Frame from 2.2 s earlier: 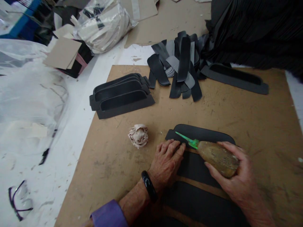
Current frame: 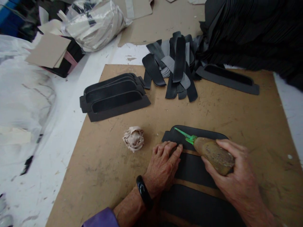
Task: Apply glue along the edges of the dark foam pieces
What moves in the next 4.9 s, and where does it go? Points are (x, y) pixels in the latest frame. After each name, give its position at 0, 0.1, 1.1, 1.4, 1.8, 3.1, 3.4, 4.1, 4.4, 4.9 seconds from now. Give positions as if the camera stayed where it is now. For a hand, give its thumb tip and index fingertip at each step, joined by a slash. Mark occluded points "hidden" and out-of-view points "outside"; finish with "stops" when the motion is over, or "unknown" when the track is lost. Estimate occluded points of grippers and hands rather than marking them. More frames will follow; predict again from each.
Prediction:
glue bottle with green nozzle: (211, 153) (212, 152) (237, 158) (250, 164) (266, 171) (286, 194) (289, 197) (294, 187) (302, 208) (299, 210)
right hand: (207, 156)/(218, 141) (208, 156)/(218, 140) (229, 160)/(245, 148) (241, 165)/(260, 154) (258, 172)/(278, 162) (276, 192)/(302, 184) (278, 195)/outside (302, 191)/(299, 176) outside outside

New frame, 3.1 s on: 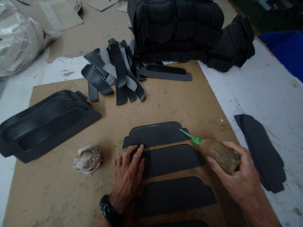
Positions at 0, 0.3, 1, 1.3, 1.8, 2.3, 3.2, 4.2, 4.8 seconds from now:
glue bottle with green nozzle: (217, 154) (219, 156) (219, 147) (228, 160) (227, 162) (211, 171) (179, 187) (182, 179) (198, 178)
left hand: (140, 160)/(143, 146) (140, 160)/(143, 146) (140, 161)/(143, 147) (140, 162)/(144, 149) (141, 159)/(144, 149) (142, 197)/(149, 185) (146, 194)/(149, 179) (147, 188)/(151, 172) (147, 186)/(151, 170)
right hand: (212, 156)/(223, 142) (213, 158)/(225, 144) (222, 148)/(221, 137) (234, 163)/(232, 150) (232, 166)/(232, 150) unknown

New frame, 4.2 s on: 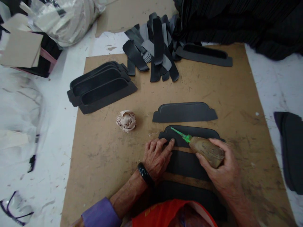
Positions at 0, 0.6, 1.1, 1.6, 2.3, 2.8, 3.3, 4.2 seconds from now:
glue bottle with green nozzle: (205, 150) (220, 153) (235, 158) (253, 164) (262, 174) (262, 179) (260, 184) (214, 189)
left hand: (169, 152)/(174, 141) (169, 151)/(174, 140) (169, 150)/(173, 139) (169, 149)/(173, 139) (170, 150)/(173, 139) (170, 149)/(173, 139) (168, 147)/(174, 139) (164, 184)/(170, 174)
right hand: (200, 153)/(210, 141) (215, 156)/(228, 145) (228, 160)/(243, 151) (245, 165)/(263, 158) (251, 174)/(273, 167) (252, 178)/(273, 173) (265, 188)/(262, 173) (209, 195)/(219, 178)

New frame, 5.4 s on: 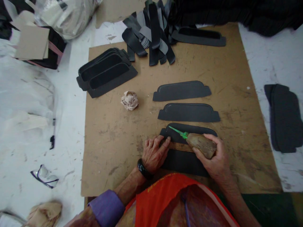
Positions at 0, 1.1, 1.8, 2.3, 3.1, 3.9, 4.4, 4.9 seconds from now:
glue bottle with green nozzle: (200, 144) (215, 148) (233, 156) (248, 162) (252, 168) (254, 177) (269, 178) (229, 178)
left hand: (166, 148)/(170, 139) (166, 148)/(169, 138) (165, 147)/(169, 137) (166, 147)/(169, 137) (170, 141)/(169, 136) (170, 141)/(169, 137) (167, 140)/(169, 135) (164, 175)/(168, 167)
right hand: (196, 148)/(205, 136) (210, 151)/(222, 141) (226, 158)/(241, 149) (238, 162)/(256, 155) (243, 168)/(262, 162) (244, 176)/(264, 171) (276, 182)/(278, 171) (224, 184)/(230, 167)

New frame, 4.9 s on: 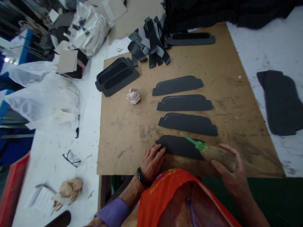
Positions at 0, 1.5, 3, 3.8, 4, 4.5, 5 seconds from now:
glue bottle with green nozzle: (217, 156) (187, 158) (213, 169) (234, 179) (236, 181) (239, 188) (239, 190)
right hand: (212, 160)/(219, 148) (183, 162)/(191, 151) (207, 170)/(221, 163) (225, 178)/(244, 173) (227, 180)/(246, 175) (230, 186)/(250, 183) (230, 190)/(250, 187)

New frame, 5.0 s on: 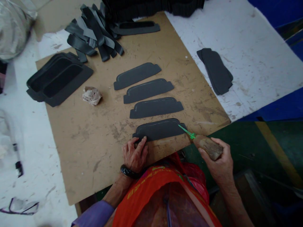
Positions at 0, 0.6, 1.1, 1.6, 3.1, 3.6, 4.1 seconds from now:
glue bottle with green nozzle: (207, 146) (208, 151) (215, 148) (183, 137) hidden (58, 132) (58, 132)
bunch of black and grey strips: (98, 30) (98, 30) (98, 30) (98, 30) (100, 37) (111, 32) (118, 41)
left hand: (145, 147)/(145, 138) (144, 147)/(145, 138) (140, 145)/(145, 139) (144, 154)/(143, 142) unknown
right hand: (201, 149)/(213, 140) (215, 152)/(208, 143) (222, 151)/(206, 142) (190, 138)/(177, 133) (104, 47)/(111, 46) (109, 33)/(113, 36) (117, 41)/(120, 45)

